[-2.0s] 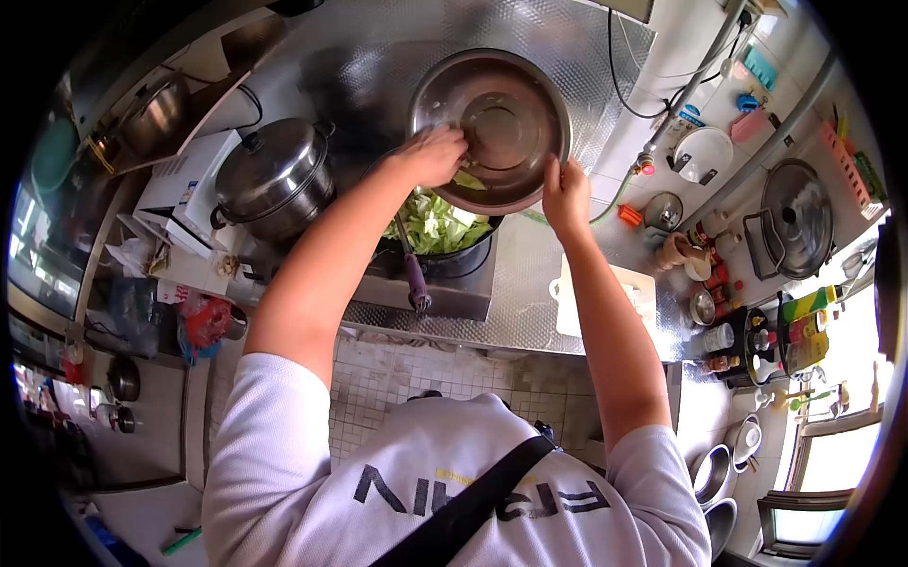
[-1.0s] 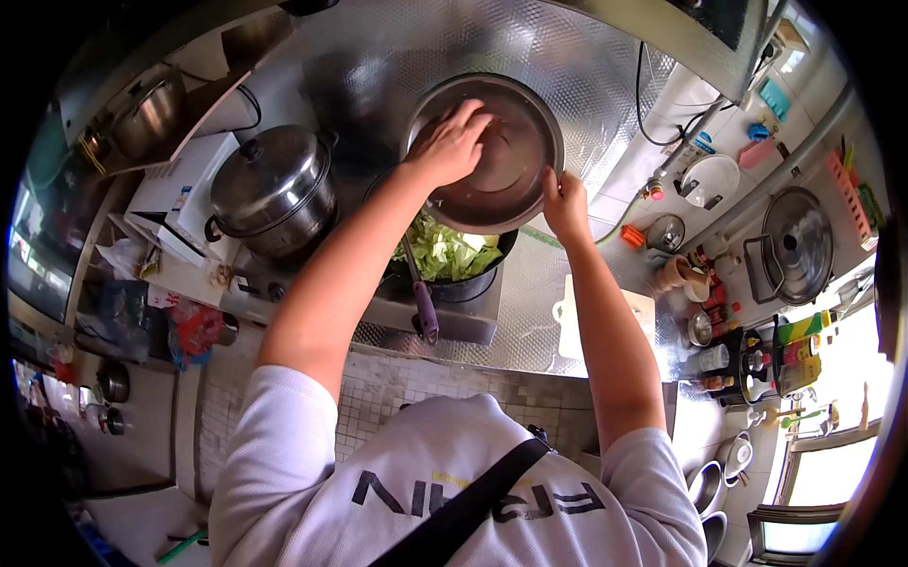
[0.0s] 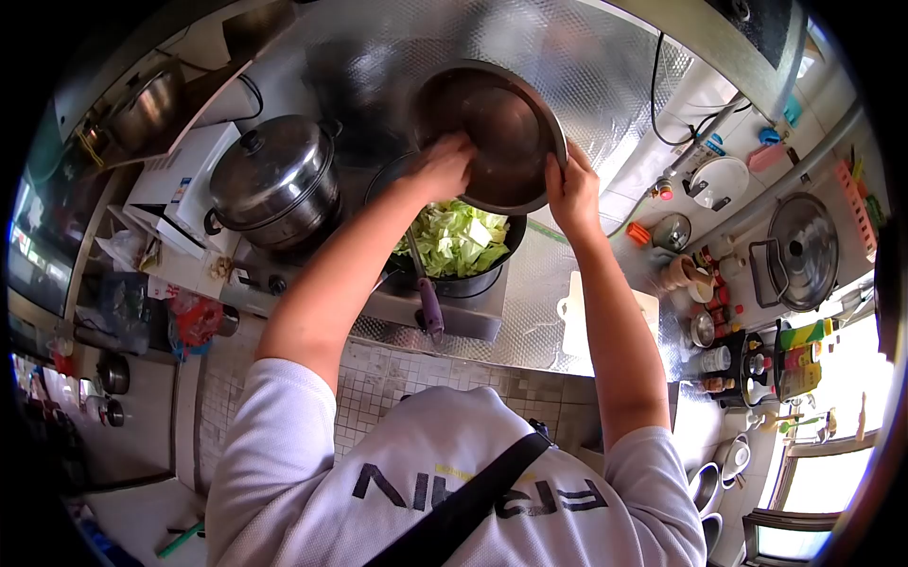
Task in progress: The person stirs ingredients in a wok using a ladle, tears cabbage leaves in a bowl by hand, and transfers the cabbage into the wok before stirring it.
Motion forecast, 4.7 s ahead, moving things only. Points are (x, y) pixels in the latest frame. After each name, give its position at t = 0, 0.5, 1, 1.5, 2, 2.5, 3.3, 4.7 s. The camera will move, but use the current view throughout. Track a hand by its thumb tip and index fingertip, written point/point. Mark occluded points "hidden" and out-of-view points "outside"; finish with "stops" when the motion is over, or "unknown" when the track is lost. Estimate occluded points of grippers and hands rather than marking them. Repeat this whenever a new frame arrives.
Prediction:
large steel bowl: (490, 136) (494, 140) (503, 137) (500, 143) (485, 149) (487, 139) (511, 138) (545, 115)
left hand: (467, 170)/(477, 160) (467, 201)/(473, 195) (481, 176)/(476, 165) (479, 137)/(481, 114) (520, 102)/(513, 73) (546, 137)/(558, 124) (476, 167)/(488, 159) (478, 205)/(490, 160)
right hand: (553, 157)/(551, 151) (562, 158)/(561, 150) (570, 157)/(567, 150) (575, 158)/(576, 165) (562, 160)/(571, 189) (573, 152)/(580, 183) (589, 156)/(588, 148) (621, 161)/(621, 145)

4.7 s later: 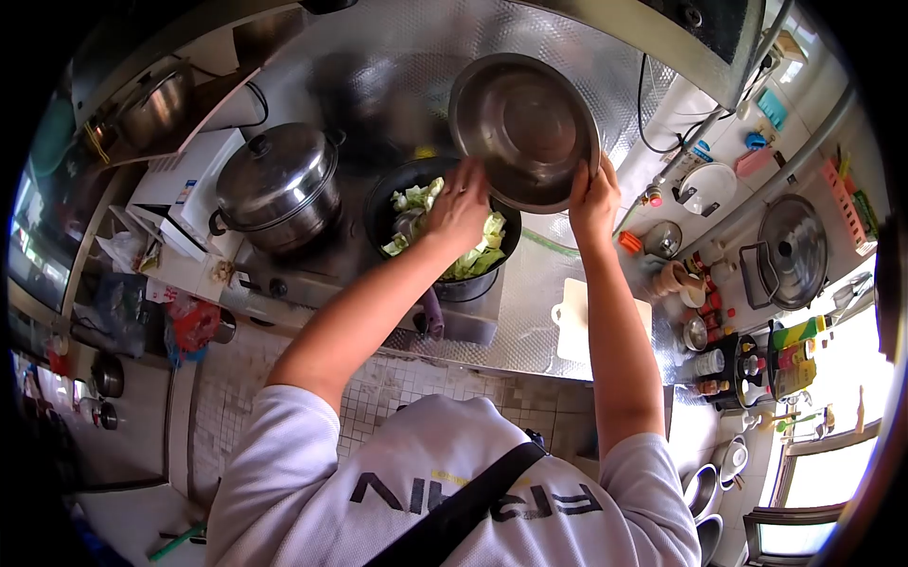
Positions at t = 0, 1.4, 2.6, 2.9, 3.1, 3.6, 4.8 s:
large steel bowl: (524, 132) (558, 157) (698, 430) stops
metal ladle with purple handle: (428, 295) (428, 295) (428, 295) (428, 295) (428, 295) (425, 262) (472, 264)
torn cabbage leaves: (447, 231) (447, 231) (447, 231) (447, 231) (447, 231) (447, 231) (425, 228)
left hand: (472, 209)/(482, 172) (444, 216)/(450, 203) (632, 270)/(655, 293) (619, 325)/(646, 337) (605, 359)/(641, 369) (360, 315)/(343, 301) (366, 309)/(349, 300)
right hand: (585, 163)/(585, 151) (618, 185)/(616, 207) (691, 452)/(678, 446) (663, 384)/(659, 372) (606, 361)/(598, 350) (438, 306)/(446, 272) (509, 281)/(503, 282)

